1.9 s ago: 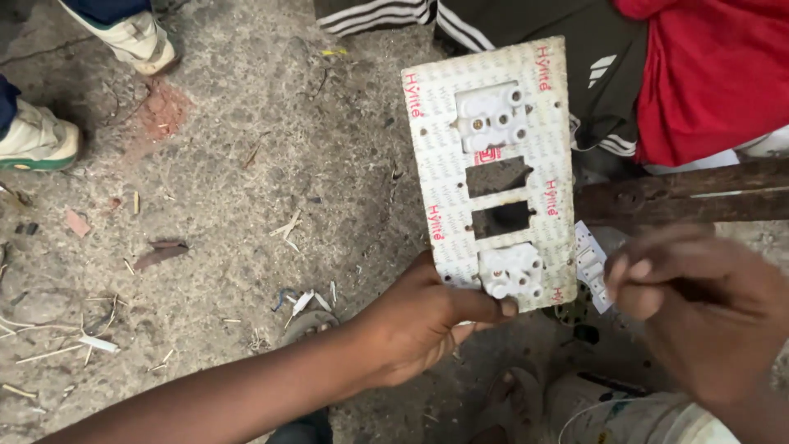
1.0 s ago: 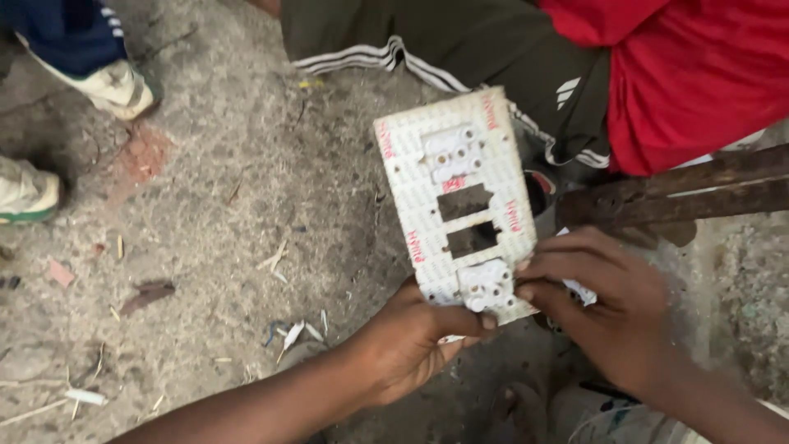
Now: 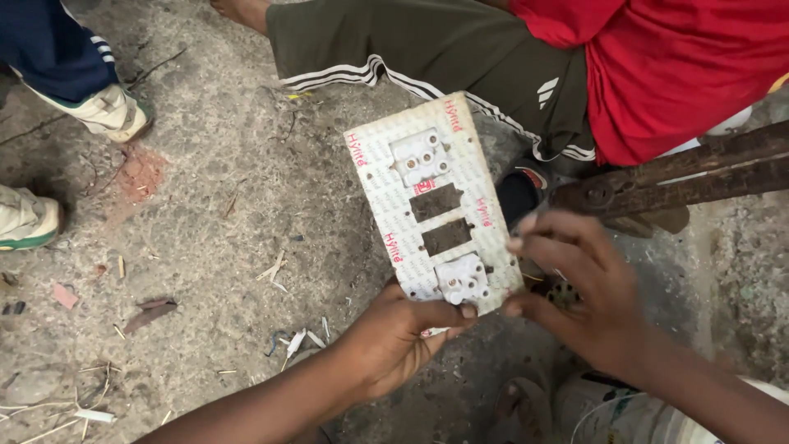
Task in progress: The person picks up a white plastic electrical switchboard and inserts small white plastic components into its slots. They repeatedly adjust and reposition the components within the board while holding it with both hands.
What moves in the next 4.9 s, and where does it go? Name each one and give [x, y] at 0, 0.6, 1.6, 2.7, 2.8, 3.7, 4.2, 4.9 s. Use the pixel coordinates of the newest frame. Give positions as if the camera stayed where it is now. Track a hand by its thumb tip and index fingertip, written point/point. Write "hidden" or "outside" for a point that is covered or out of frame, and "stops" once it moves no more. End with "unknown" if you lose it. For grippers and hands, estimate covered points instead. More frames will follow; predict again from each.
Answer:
white switchboard plate with sockets: [434, 207] [423, 211] [427, 198] [409, 178] [414, 175] [418, 188] [422, 188] [414, 192]
left hand: [467, 316]/[477, 278] [458, 306]/[468, 264] [461, 307]/[472, 267] [441, 290]/[451, 255] [442, 293]/[450, 258] [446, 297]/[461, 260] [445, 296]/[460, 256] [435, 286]/[447, 262]
right hand: [505, 300]/[527, 259] [515, 301]/[533, 280] [489, 300]/[489, 253] [470, 249]/[471, 239] [481, 245]/[478, 236] [476, 251]/[479, 241] [477, 262]/[482, 250] [462, 242]/[465, 233]

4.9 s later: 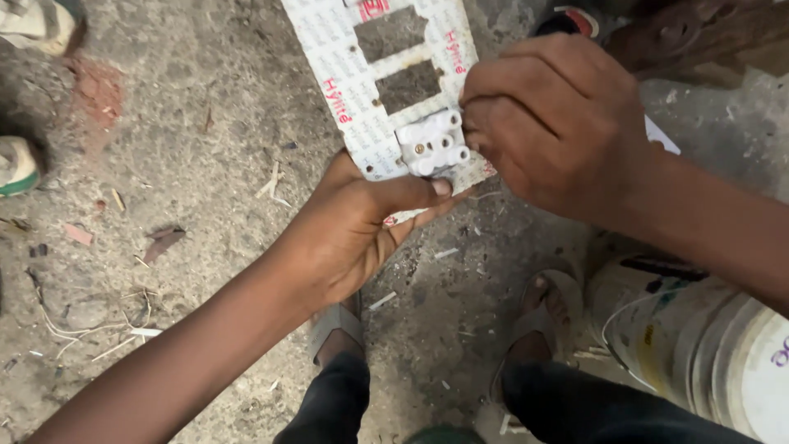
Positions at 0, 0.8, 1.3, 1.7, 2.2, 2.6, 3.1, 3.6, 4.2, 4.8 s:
white switchboard plate with sockets: [394, 55] [404, 89] [438, 104] [419, 97] [461, 62] [464, 66] [295, 144] [191, 187] [287, 255] [284, 263]
left hand: [439, 192]/[455, 156] [447, 208]/[465, 173] [471, 224]/[488, 172] [456, 212]/[469, 169] [467, 231]/[489, 165] [459, 230]/[486, 179] [317, 173]/[312, 142] [272, 176]/[259, 161] [314, 292]/[292, 265] [320, 326]/[296, 294]
right hand: [473, 126]/[475, 112] [468, 144]/[476, 131] [510, 176]/[519, 160] [501, 156]/[504, 144] [516, 190]/[521, 183] [507, 174]/[530, 174] [500, 226]/[487, 203] [550, 226]/[539, 221] [416, 257]/[414, 249] [415, 257]/[415, 249]

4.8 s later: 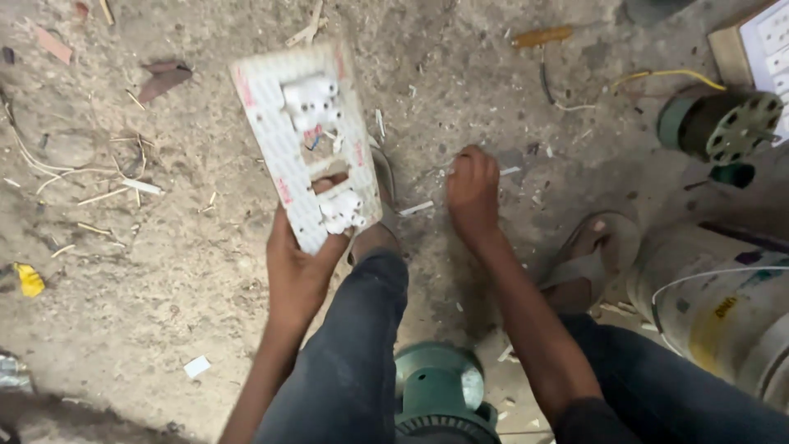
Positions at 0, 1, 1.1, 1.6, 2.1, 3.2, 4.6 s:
white switchboard plate with sockets: [314, 146] [366, 131] [369, 127] [395, 137] [374, 136] [233, 109] [226, 89]
left hand: [348, 230]/[325, 187] [387, 225]/[366, 176] [395, 227]/[375, 174] [409, 234]/[395, 182] [397, 238]/[382, 187] [296, 165]/[246, 134] [240, 157]/[231, 123]
right hand: [454, 172]/[457, 163] [460, 166]/[460, 160] [472, 156]/[472, 154] [484, 135]/[481, 126] [500, 116]/[502, 113] [660, 30]/[670, 16] [415, 151]/[409, 119]

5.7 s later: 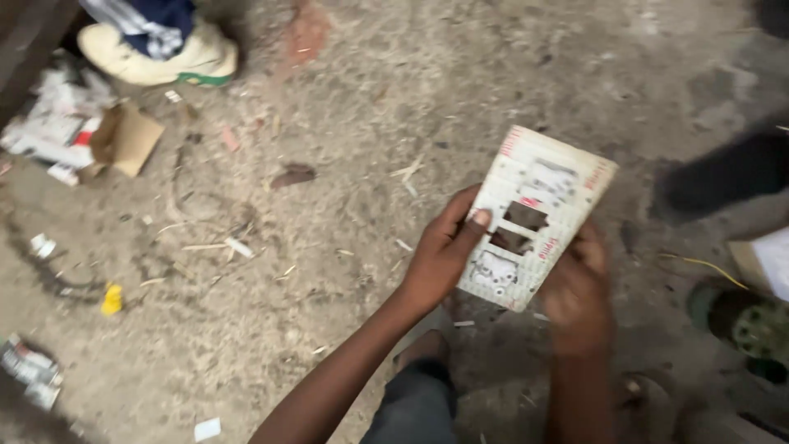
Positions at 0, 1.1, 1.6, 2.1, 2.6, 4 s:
white switchboard plate with sockets: [530, 217] [583, 208] [579, 213] [579, 212] [563, 212] [518, 233]
left hand: [488, 217]/[499, 190] [539, 202]/[537, 183] [540, 207]/[544, 189] [544, 205]/[549, 185] [533, 210]/[528, 199] [484, 238]/[474, 218]
right hand: [556, 241]/[555, 207] [571, 260]/[587, 214] [638, 267]/[564, 238] [649, 257]/[574, 239] [579, 237]/[577, 223] [549, 264]/[543, 254]

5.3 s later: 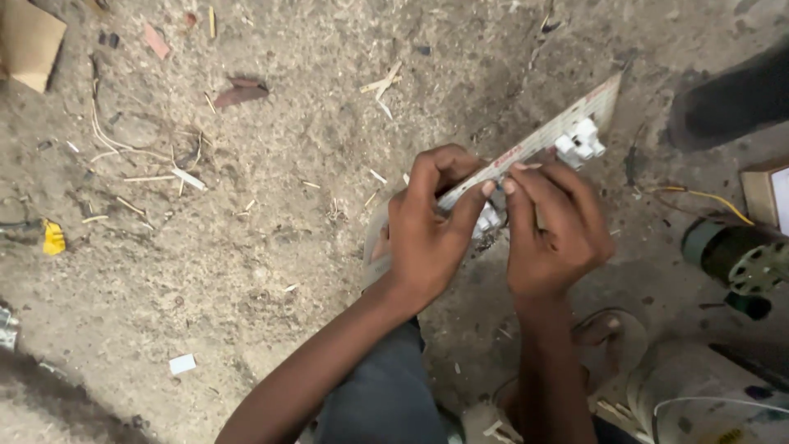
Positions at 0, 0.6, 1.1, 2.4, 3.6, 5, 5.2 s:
white switchboard plate with sockets: [530, 148] [537, 148] [530, 143] [521, 164] [512, 250] [501, 221] [498, 217]
left hand: [485, 183]/[465, 158] [488, 188]/[468, 175] [478, 179]/[456, 172] [474, 188]/[452, 183] [506, 229]/[511, 202] [496, 214]/[495, 181] [490, 216]/[491, 182]
right hand: [515, 178]/[523, 167] [513, 179]/[522, 174] [500, 190]/[514, 165] [621, 174]/[621, 136] [579, 201]/[564, 199] [541, 196]/[547, 181] [547, 198]/[559, 173]

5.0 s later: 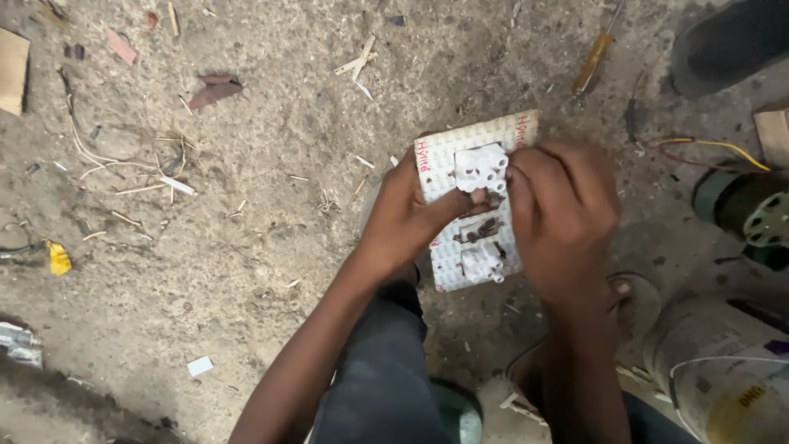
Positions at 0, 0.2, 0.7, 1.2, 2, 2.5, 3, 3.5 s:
left hand: [474, 193]/[471, 158] [468, 196]/[467, 159] [483, 199]/[472, 117] [476, 196]/[466, 120] [473, 187]/[466, 116] [477, 185]/[467, 117] [473, 184]/[465, 113] [469, 193]/[465, 119]
right hand: [517, 170]/[519, 154] [522, 173]/[531, 145] [522, 170]/[521, 152] [511, 172]/[504, 157] [503, 163]/[499, 146] [512, 167]/[508, 149] [514, 172]/[522, 138] [514, 166]/[502, 161]

